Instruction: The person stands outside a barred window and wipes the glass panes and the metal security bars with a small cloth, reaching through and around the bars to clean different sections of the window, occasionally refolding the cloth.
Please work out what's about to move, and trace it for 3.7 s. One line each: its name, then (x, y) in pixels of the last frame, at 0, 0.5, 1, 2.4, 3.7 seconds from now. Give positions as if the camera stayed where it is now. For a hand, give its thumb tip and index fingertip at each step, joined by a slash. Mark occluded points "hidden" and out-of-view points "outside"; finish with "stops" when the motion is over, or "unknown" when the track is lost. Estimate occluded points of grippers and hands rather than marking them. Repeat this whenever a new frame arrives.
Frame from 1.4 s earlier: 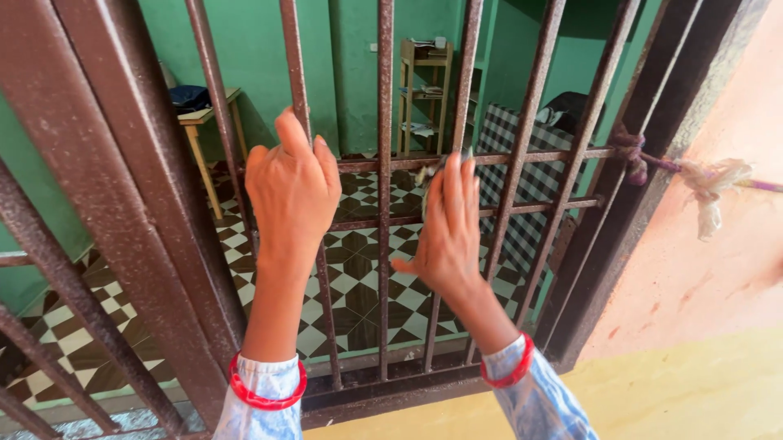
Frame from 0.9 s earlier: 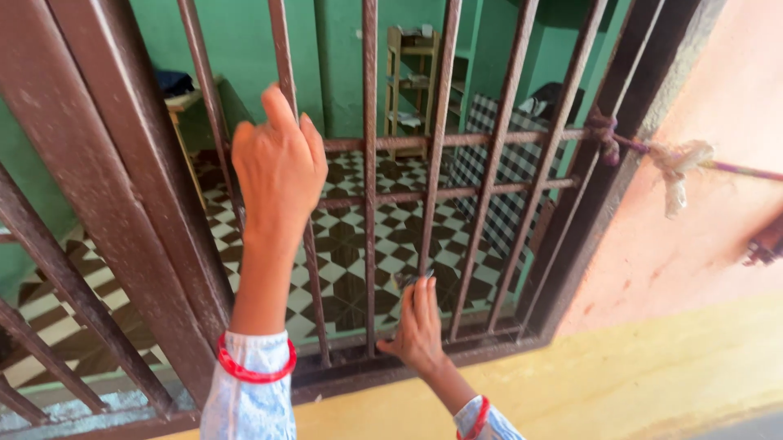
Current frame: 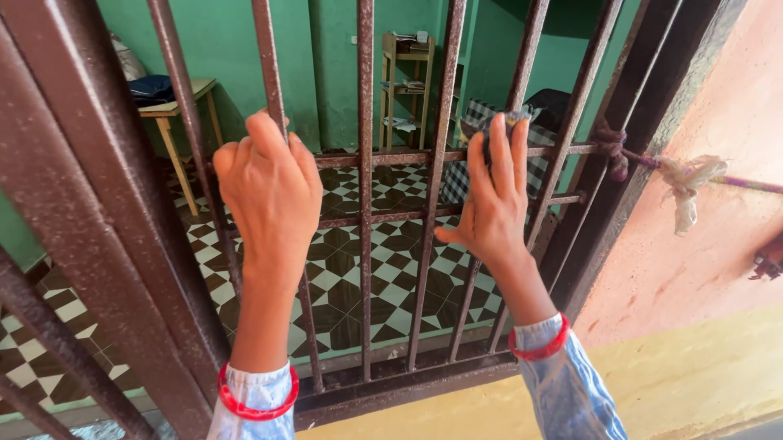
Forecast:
small dark grey cloth: (502, 126) (482, 202) (450, 328) (508, 296) (483, 209)
left hand: (292, 131)/(278, 125) (295, 133)/(277, 119) (303, 138)/(275, 112) (287, 147)/(263, 114) (309, 174)/(266, 134)
right hand: (466, 190)/(478, 140) (429, 278)/(469, 213) (411, 389)/(443, 312) (451, 344)/(487, 279) (447, 259)/(474, 218)

